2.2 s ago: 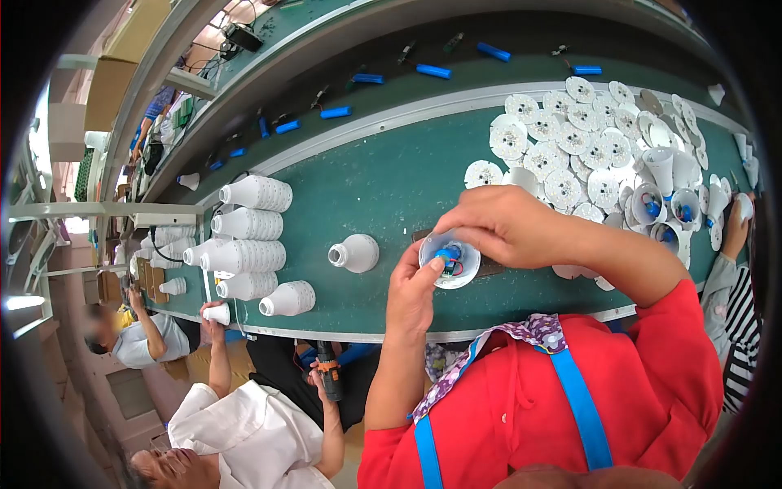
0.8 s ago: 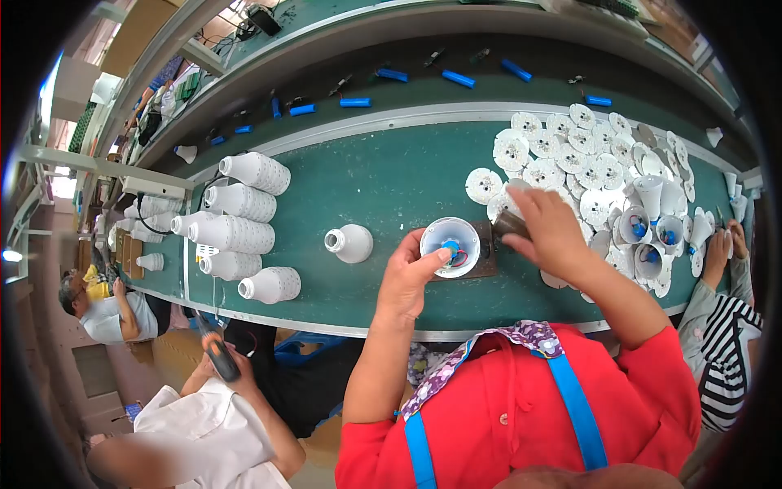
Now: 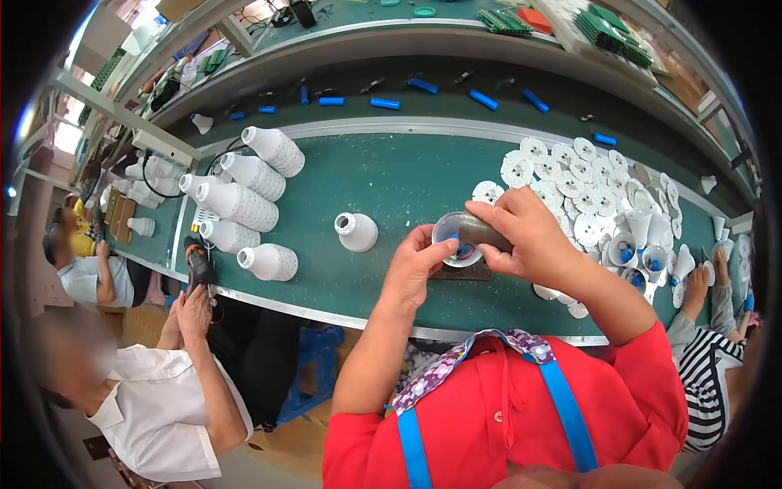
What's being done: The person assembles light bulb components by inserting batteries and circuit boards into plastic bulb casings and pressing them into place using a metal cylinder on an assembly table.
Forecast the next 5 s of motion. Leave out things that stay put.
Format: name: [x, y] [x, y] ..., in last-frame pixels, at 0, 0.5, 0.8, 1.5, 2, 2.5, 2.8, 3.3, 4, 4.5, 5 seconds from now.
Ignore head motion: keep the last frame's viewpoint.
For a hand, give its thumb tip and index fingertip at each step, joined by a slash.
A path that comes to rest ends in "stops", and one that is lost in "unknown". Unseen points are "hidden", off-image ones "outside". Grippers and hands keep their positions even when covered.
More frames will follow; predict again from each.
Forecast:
white bulb casing with battery: [458, 238] [457, 239] [458, 240] [455, 242] [457, 241] [460, 240] [424, 208] [634, 225] [667, 253] hidden hidden
metal cylinder: [481, 231] [479, 235] [485, 227] [472, 228] [474, 228] [507, 221] [508, 226] [515, 231] stops
blue battery with circuit board: [484, 99] [484, 99] [484, 99] [484, 99] [484, 99] [484, 99] [484, 99] [484, 99] [484, 99] [468, 92] [453, 86]
left hand: [453, 240]/[446, 228] [453, 240]/[446, 227] [436, 224]/[442, 225] [428, 225]/[441, 228] [432, 232]/[441, 223] [471, 259]/[438, 215] [425, 215]/[398, 180] [565, 270]/[563, 231] [552, 201]/[542, 179] [525, 114]/[526, 109] [436, 100]/[444, 89]
right hand: [490, 247]/[473, 207] [488, 254]/[467, 218] [498, 245]/[468, 203] [478, 251]/[450, 220] [485, 240]/[457, 209] [511, 236]/[512, 205] [513, 241]/[516, 206] [618, 253]/[637, 219] [680, 233]/[691, 232] [629, 159]/[626, 149] [602, 118]/[602, 122]

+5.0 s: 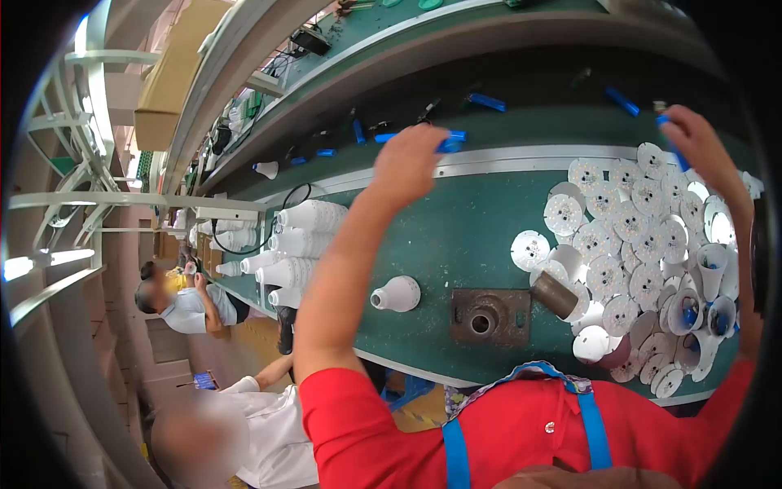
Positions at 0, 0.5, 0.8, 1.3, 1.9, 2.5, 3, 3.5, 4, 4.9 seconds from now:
blue battery with circuit board: [446, 145] [375, 243] [372, 254] [368, 272] stops
blue battery with circuit board: [673, 141] [389, 211] [372, 237] [377, 247] stops
blue battery with circuit board: [453, 134] [453, 134] [453, 134] [447, 133] [443, 172] [430, 241] [422, 253] stops
blue battery with circuit board: [386, 137] [386, 137] [386, 137] [386, 137] [404, 135] [398, 221] [396, 234] [393, 228] stops
blue battery with circuit board: [487, 101] [487, 101] [487, 101] [487, 101] [487, 101] [487, 101] [487, 101] [508, 98] [478, 224] [443, 259]
left hand: [440, 157]/[446, 139] [361, 252]/[365, 243] [362, 275]/[366, 269] [355, 267]/[357, 254] [395, 147]/[398, 127] [384, 226]/[387, 219] [379, 240]/[388, 228] [392, 215]/[397, 205] [417, 245]/[420, 233] [442, 246]/[428, 240]
right hand: [666, 126]/[667, 129] [393, 221]/[394, 207] [378, 245]/[378, 233] [440, 157]/[439, 139] [442, 182]/[447, 174] [438, 257]/[440, 241] [426, 270]/[434, 252] [519, 105]/[528, 92] [480, 238]/[489, 220] [600, 126]/[608, 109]

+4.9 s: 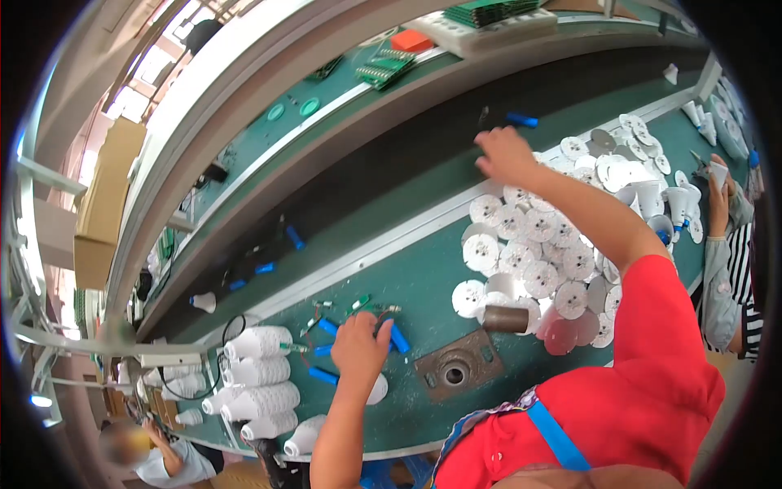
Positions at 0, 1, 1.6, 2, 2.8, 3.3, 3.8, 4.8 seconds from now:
white bulb casing: [375, 389] [375, 389] [375, 389] [352, 394] [359, 406] [413, 422] [447, 421] [452, 424]
blue battery with circuit board: [522, 120] [483, 355] [469, 371] [514, 368] [432, 391] [488, 394] [505, 398] [514, 396]
left hand: [388, 325]/[374, 325] [421, 401]/[419, 385] [393, 437]/[363, 424] [351, 415]/[326, 406] [351, 428]/[331, 421] [407, 457]/[376, 446] [447, 452]/[420, 436] unknown
right hand: [482, 163]/[484, 145] [454, 411]/[439, 391] [459, 441]/[457, 434] [469, 418]/[466, 414] [394, 395]/[390, 395] [432, 434]/[428, 432] [457, 440]/[453, 442] [464, 441]/[459, 445]

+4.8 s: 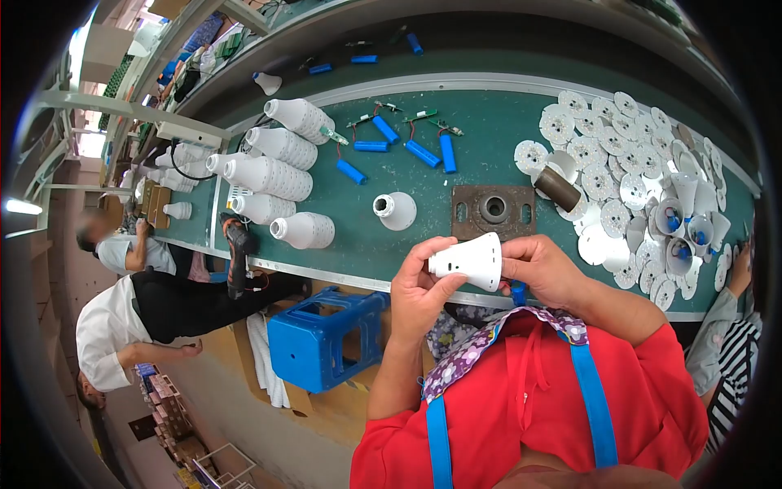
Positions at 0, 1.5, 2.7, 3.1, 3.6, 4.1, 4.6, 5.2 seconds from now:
white bulb casing: [469, 262] [462, 256] [447, 263] [455, 283] [444, 283] [492, 251] [484, 193] [486, 197]
blue battery with circuit board: [518, 292] hidden [486, 259] [471, 277] [454, 268] [497, 243] hidden hidden
right hand: [493, 263]/[480, 272] [479, 275]/[468, 259] [497, 279]/[486, 259] [489, 297]/[485, 271] [486, 293]/[475, 268] [518, 268]/[520, 250] [515, 221]/[518, 210] [510, 223]/[512, 213]

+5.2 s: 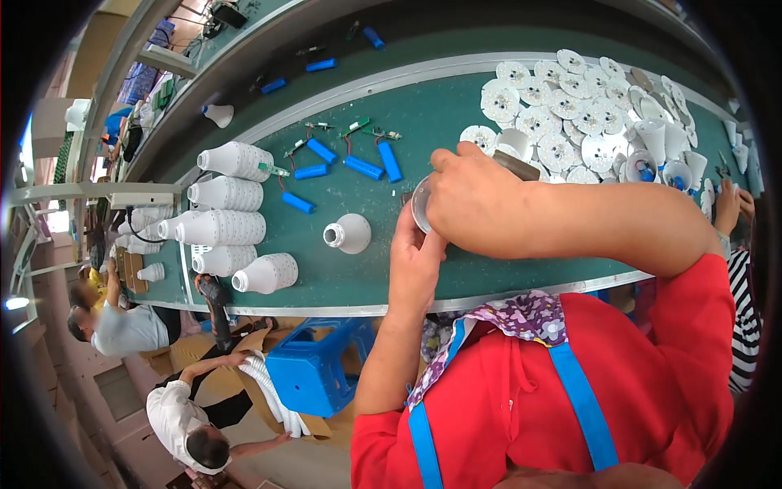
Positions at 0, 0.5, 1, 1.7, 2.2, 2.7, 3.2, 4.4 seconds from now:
metal cylinder: [517, 167] [517, 167] [507, 165] [466, 191] [453, 203] [441, 203] [495, 153] [517, 188]
white bulb casing: [433, 205] [444, 207] [442, 211] [443, 208] [444, 206] [445, 209] [444, 206] [700, 170]
left hand: [438, 217]/[433, 199] [442, 213]/[429, 192] [438, 215]/[427, 194] [436, 213]/[430, 191] [407, 215]/[431, 198] [407, 217]/[429, 199] [462, 231]/[399, 188] [408, 224]/[387, 200]
right hand: [463, 230]/[463, 219] [515, 150]/[510, 121] [519, 187]/[508, 144] [483, 217]/[441, 175] [476, 224]/[424, 195] [468, 222]/[410, 190] [500, 178]/[475, 118] [694, 179]/[711, 179]

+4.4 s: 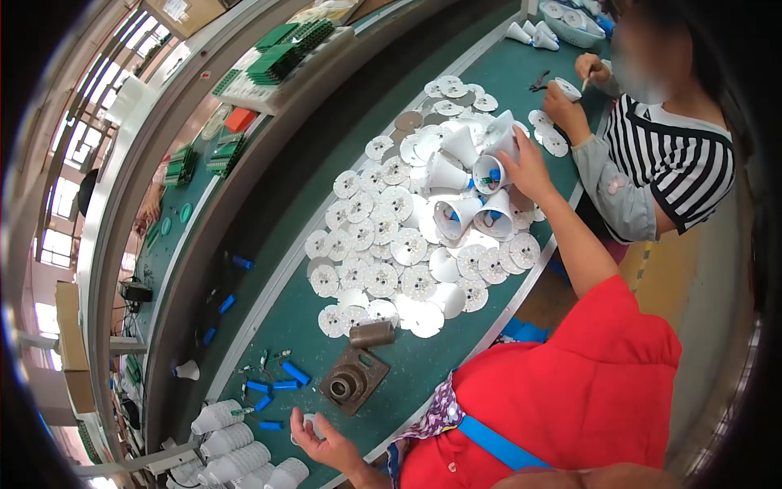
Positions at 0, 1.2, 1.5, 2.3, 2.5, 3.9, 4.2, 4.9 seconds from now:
white bulb casing: [310, 427] [310, 427] [310, 427] [310, 427] [310, 427] [364, 423] [375, 422] [377, 422]
blue battery with circuit board: [242, 262] [239, 248] [245, 258] [346, 427] [346, 435] hidden [398, 422] [398, 421]
left hand: [315, 418]/[295, 412] [303, 447]/[277, 452] [305, 442]/[279, 448] [353, 455]/[352, 446] [335, 458]/[323, 446] [352, 460]/[323, 457] [361, 455]/[333, 446] unknown
right hand: [503, 151]/[517, 125] [237, 256]/[237, 246] [238, 259]/[239, 254] [344, 450]/[324, 444] [342, 443]/[338, 439] [354, 439]/[352, 437] [359, 441]/[353, 441] [361, 439]/[354, 440]

